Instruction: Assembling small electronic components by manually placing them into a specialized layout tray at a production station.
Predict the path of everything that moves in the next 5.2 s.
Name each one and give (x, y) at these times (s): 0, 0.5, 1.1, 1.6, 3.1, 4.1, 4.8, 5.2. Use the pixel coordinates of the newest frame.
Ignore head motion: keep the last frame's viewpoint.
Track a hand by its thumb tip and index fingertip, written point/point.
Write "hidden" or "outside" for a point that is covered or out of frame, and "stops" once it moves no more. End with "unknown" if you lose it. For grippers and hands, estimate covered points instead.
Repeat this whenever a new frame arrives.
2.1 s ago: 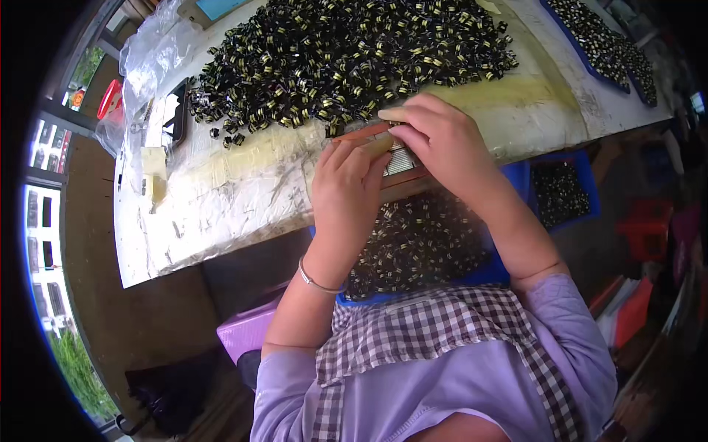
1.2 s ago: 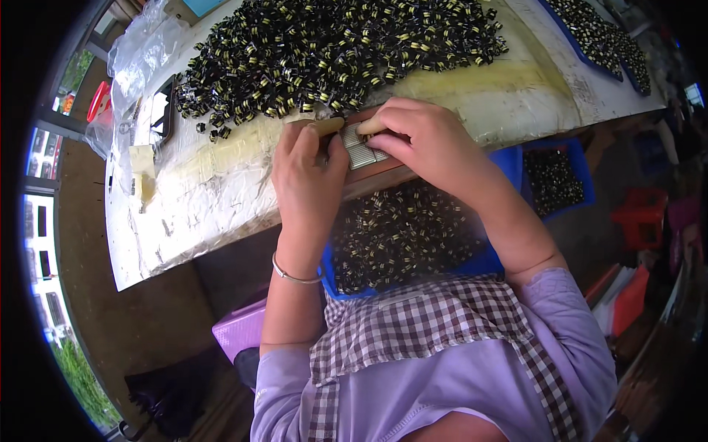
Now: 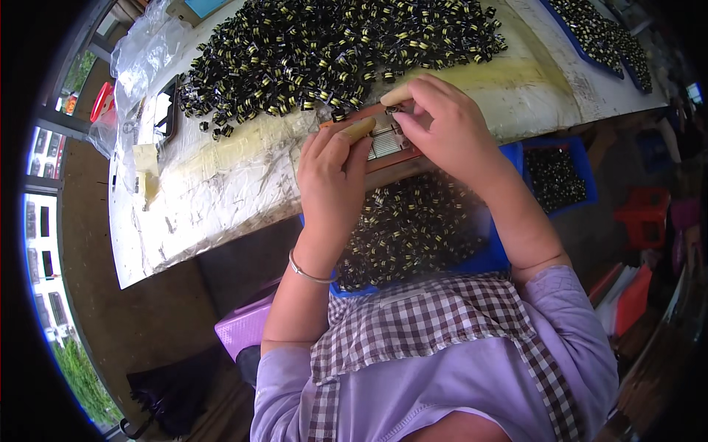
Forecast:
small black and yellow component: (395, 108) (383, 116) (384, 117) (369, 131) (376, 148) hidden hidden hidden
small black and yellow component: hidden hidden hidden hidden (339, 133) (372, 139) hidden hidden
small black and yellow component: hidden hidden hidden hidden hidden (383, 103) (370, 146) hidden
small black and yellow component: hidden hidden hidden hidden hidden hidden (341, 129) (355, 134)
left hand: (366, 140)/(365, 129) (366, 137)/(367, 124) (368, 142)/(370, 127) (344, 123)/(339, 110) (337, 140)/(329, 130) (364, 134)/(363, 120) (338, 138)/(336, 118) (344, 142)/(342, 124)
right hand: (399, 112)/(392, 97) (389, 120)/(381, 104) (391, 118)/(381, 105) (376, 137)/(374, 124) (370, 140)/(372, 130) (382, 107)/(381, 88) (377, 137)/(372, 124) (374, 140)/(371, 127)

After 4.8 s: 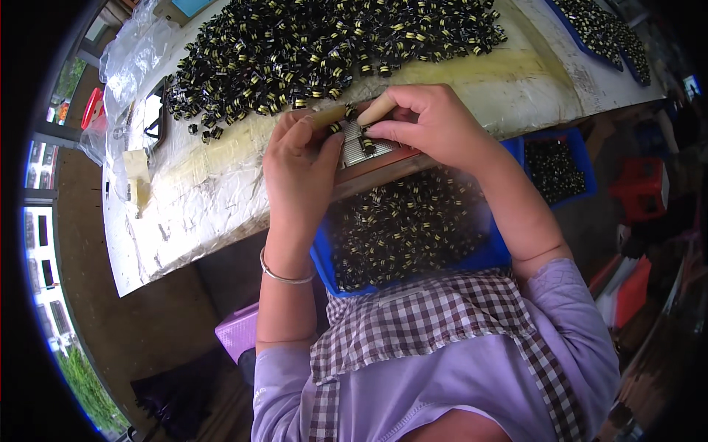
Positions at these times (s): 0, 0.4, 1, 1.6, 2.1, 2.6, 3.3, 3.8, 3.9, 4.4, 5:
small black and yellow component: (335, 127) (350, 132) (378, 151) (378, 151) (378, 151) (378, 151) (378, 151) (378, 151) (378, 151) (374, 151) hidden
small black and yellow component: hidden hidden hidden hidden (391, 101) (386, 106) (373, 119) (369, 121) (368, 122) (364, 125) (357, 134)
left hand: (332, 136)/(330, 116) (339, 140)/(336, 122) (355, 137)/(351, 124) (364, 135)/(360, 126) (361, 135)/(361, 121) (345, 135)/(342, 120) (353, 139)/(353, 120) (365, 135)/(365, 118) (366, 135)/(366, 119) (347, 153)/(343, 138) (336, 127)/(334, 117)
right hand: (373, 134)/(368, 120) (371, 137)/(367, 124) (370, 137)/(370, 120) (379, 106)/(382, 88) (389, 110)/(383, 84) (385, 111)/(386, 94) (381, 121)/(377, 104) (391, 120)/(378, 105) (390, 120)/(385, 105) (372, 132)/(363, 113) (368, 138)/(368, 124)

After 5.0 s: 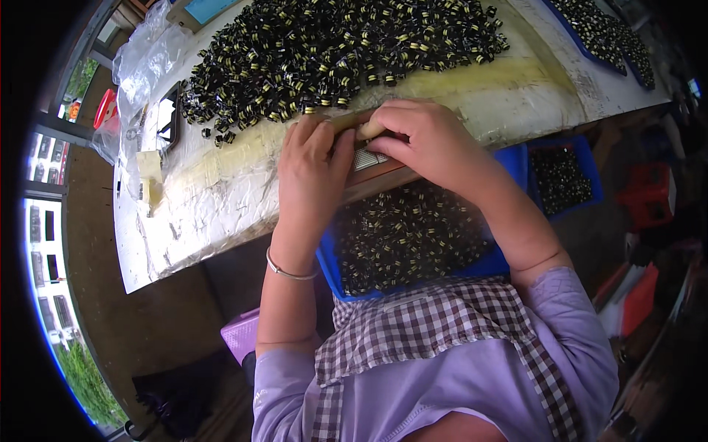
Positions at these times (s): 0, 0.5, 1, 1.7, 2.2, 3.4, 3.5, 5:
small black and yellow component: hidden (355, 138) (379, 154) (362, 165) (362, 165) hidden hidden hidden
small black and yellow component: hidden hidden (399, 83) (368, 140) (366, 138) hidden hidden hidden
left hand: (343, 135)/(341, 125) (344, 137)/(341, 125) (368, 144)/(367, 133) (330, 129)/(323, 120) (347, 138)/(344, 127) (369, 142)/(365, 134) (368, 142)/(364, 134) (315, 118)/(308, 111)
right hand: (373, 145)/(373, 132) (372, 145)/(372, 135) (391, 91)/(396, 78) (373, 140)/(366, 125) (375, 140)/(369, 127) (386, 114)/(381, 97) (385, 117)/(380, 100) (376, 84)/(378, 69)

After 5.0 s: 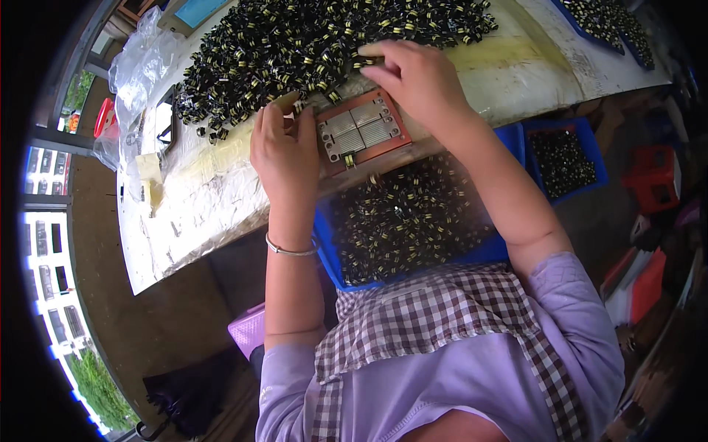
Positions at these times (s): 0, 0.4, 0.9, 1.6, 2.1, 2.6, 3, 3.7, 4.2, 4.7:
small black and yellow component: (361, 62) (372, 67) (358, 118) (354, 129) hidden hidden hidden hidden hidden hidden
small black and yellow component: (297, 107) (292, 124) (280, 127) (339, 128) hidden hidden hidden hidden hidden hidden
small black and yellow component: hidden hidden hidden hidden hidden (376, 100) (375, 102) (350, 127) (345, 125) hidden
small black and yellow component: hidden hidden hidden hidden hidden hidden hidden (332, 108) (335, 123) hidden
left hand: (304, 109)/(297, 103) (302, 116)/(298, 109) (290, 120)/(290, 100) (335, 136)/(325, 129) (359, 133)/(357, 120) (357, 132)/(356, 121) (356, 132)/(352, 125) (335, 112)/(326, 94) (334, 127)/(328, 117) (357, 132)/(351, 126)
right hand: (362, 72)/(362, 57) (371, 73)/(377, 61) (360, 102)/(353, 87) (363, 133)/(358, 120) (358, 71)/(356, 59) (373, 106)/(374, 91) (376, 108)/(373, 94) (362, 130)/(359, 117) (357, 130)/(357, 116) (339, 90)/(357, 71)

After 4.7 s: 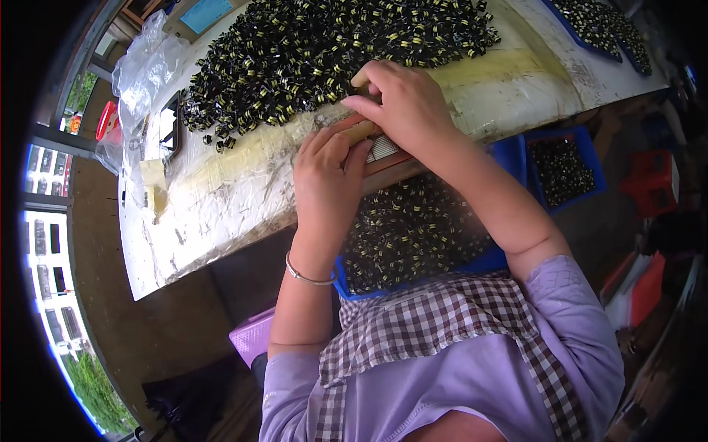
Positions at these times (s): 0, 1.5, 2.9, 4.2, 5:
left hand: (363, 145)/(357, 138) (354, 142)/(355, 128) (353, 138)/(355, 125) (374, 178)/(375, 165) (365, 177)/(369, 166)
right hand: (345, 103)/(363, 84) (369, 108)/(365, 94) (369, 104)/(365, 91) (364, 141)/(361, 130) (362, 144)/(363, 138)

